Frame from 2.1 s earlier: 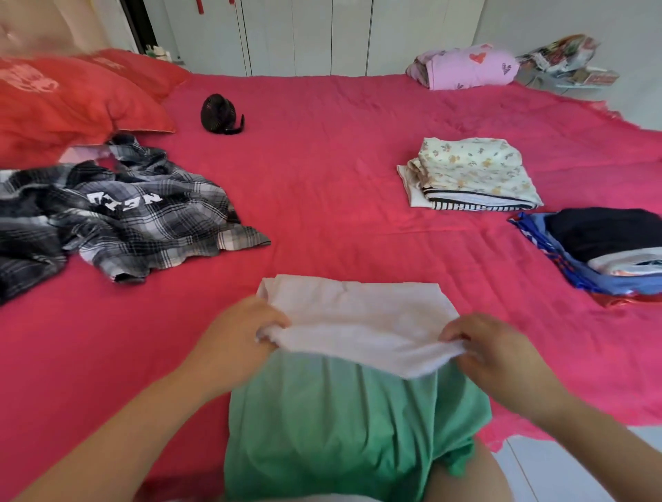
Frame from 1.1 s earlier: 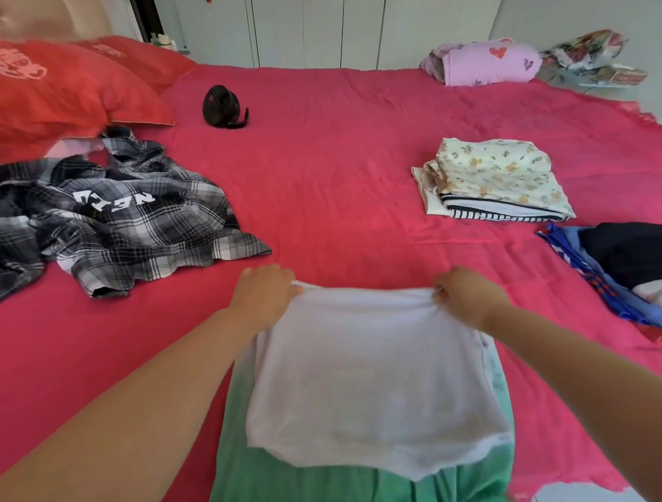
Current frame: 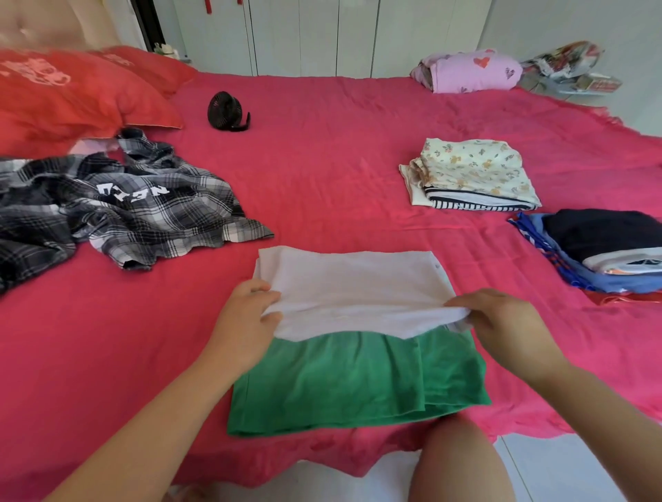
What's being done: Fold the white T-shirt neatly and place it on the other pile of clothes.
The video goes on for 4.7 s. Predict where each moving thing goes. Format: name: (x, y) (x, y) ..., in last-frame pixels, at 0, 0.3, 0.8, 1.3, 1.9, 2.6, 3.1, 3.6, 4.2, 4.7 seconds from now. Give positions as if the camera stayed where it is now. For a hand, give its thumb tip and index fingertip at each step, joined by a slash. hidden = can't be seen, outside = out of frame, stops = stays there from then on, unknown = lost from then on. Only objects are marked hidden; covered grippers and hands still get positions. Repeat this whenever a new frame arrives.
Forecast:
white and green gradient T-shirt: (357, 333) (357, 338) (355, 338) (352, 340) (341, 343) (327, 336) (288, 344) (292, 345) (301, 346) (316, 313)
left hand: (273, 309)/(277, 287) (293, 329)/(289, 309) (321, 336)/(312, 291) (321, 319)/(309, 282) (494, 388)/(477, 331) (315, 312)/(328, 283) (229, 373)/(211, 346) (243, 353)/(217, 321) (261, 341)/(242, 339) (257, 276)/(236, 243)
right hand: (474, 317)/(447, 311) (443, 334)/(432, 332) (401, 327)/(395, 298) (400, 319)/(398, 292) (438, 285)/(439, 262) (366, 230)/(361, 204) (287, 276)/(285, 256) (307, 312)/(306, 283) (296, 266)/(301, 250) (360, 261)/(379, 269)

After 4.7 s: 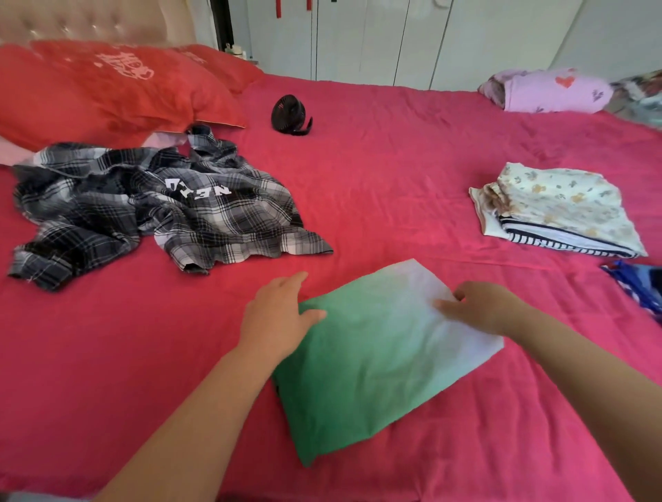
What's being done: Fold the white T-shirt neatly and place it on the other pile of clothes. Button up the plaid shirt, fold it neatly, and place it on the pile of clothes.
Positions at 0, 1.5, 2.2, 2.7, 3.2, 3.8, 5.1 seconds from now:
white and green gradient T-shirt: (381, 352) (562, 383) outside outside outside outside hidden
left hand: (323, 302)/(303, 262) (490, 361)/(448, 315) (568, 313)/(528, 255) outside outside outside (221, 269)/(210, 231)
right hand: (434, 299)/(455, 310) (605, 384)/(610, 352) outside outside outside outside (308, 307)/(309, 283)

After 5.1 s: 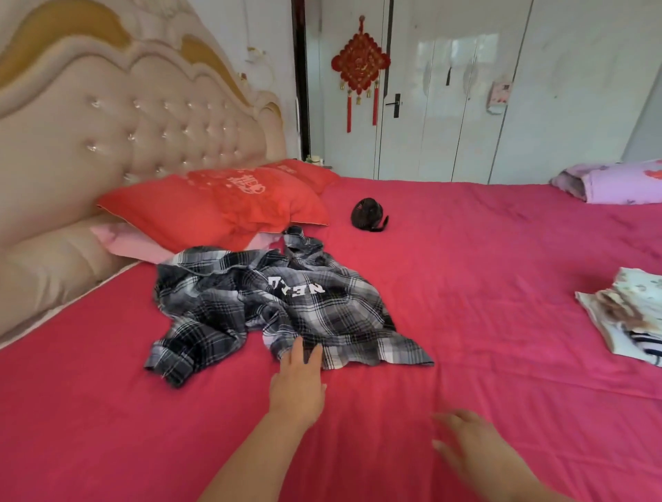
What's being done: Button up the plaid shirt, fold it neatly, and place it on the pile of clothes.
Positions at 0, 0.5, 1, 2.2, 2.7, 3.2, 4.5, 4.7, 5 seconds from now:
black and white plaid shirt: (274, 302) (278, 313) (395, 395) (457, 458) (479, 458) (640, 313) (553, 432) (533, 458) outside
left hand: (326, 377)/(317, 336) (382, 352)/(380, 364) outside outside/(508, 481) (474, 409)/(492, 433) (546, 74)/(579, 70) (488, 307)/(465, 270) (501, 420)/(482, 376) outside/(445, 454)
right hand: (422, 435)/(417, 402) (433, 424)/(435, 362) (562, 428)/(550, 411) outside/(631, 449) outside outside (612, 341)/(612, 321) (646, 448)/(637, 427) outside

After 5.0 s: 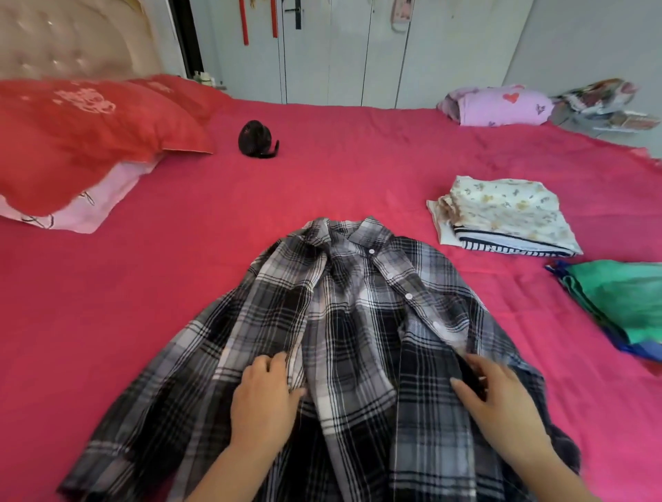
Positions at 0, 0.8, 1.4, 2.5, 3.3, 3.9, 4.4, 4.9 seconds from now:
black and white plaid shirt: (352, 367) (341, 401) (344, 406) (346, 418) (345, 408) (339, 402) stops
left hand: (306, 376)/(284, 340) (289, 392)/(283, 405) (277, 440)/(275, 425) (273, 467)/(283, 460) (287, 455)/(299, 386) (273, 482)/(305, 450) (263, 440)/(278, 387) (325, 406)/(320, 408)
right hand: (451, 384)/(460, 358) (377, 383)/(378, 362) outside (341, 448)/(351, 461) (329, 444)/(330, 456) (325, 448)/(314, 442) (323, 434)/(335, 449) (310, 447)/(311, 454)

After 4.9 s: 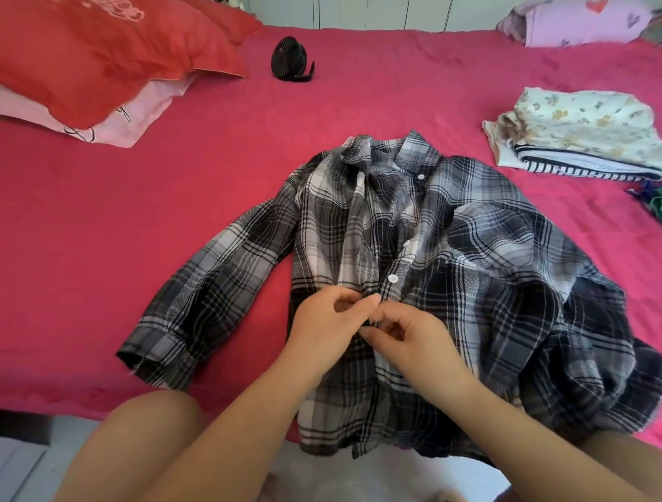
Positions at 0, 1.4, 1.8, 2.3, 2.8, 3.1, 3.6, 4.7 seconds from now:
left hand: (376, 292)/(369, 297) (363, 309)/(365, 298) (366, 318)/(380, 318) (367, 313)/(375, 316) (366, 311)/(375, 318) (371, 312)/(370, 322) (359, 302)/(348, 326) (369, 264)/(376, 258)
right hand: (359, 329)/(361, 333) (369, 316)/(372, 310) (371, 318)/(376, 316) (372, 312)/(372, 315) (376, 311)/(386, 302) (374, 316)/(381, 297) (394, 294)/(393, 291) (380, 272)/(383, 272)

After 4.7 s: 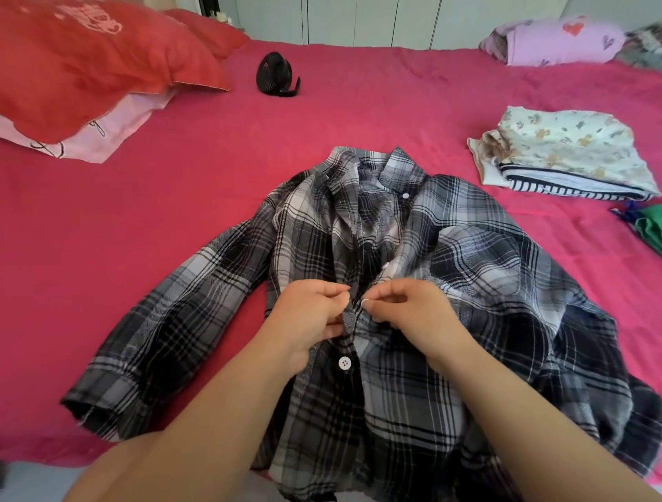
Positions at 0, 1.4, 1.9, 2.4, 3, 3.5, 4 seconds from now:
left hand: (348, 295)/(355, 289) (359, 279)/(368, 287) (365, 293)/(365, 294) (371, 294)/(365, 297) (378, 393)/(356, 395) (372, 289)/(358, 302) (356, 308)/(359, 300)
right hand: (360, 304)/(362, 305) (361, 298)/(365, 292) (362, 290)/(363, 291) (367, 293)/(371, 285) (381, 396)/(381, 389) (375, 313)/(380, 298) (369, 321)/(368, 316)

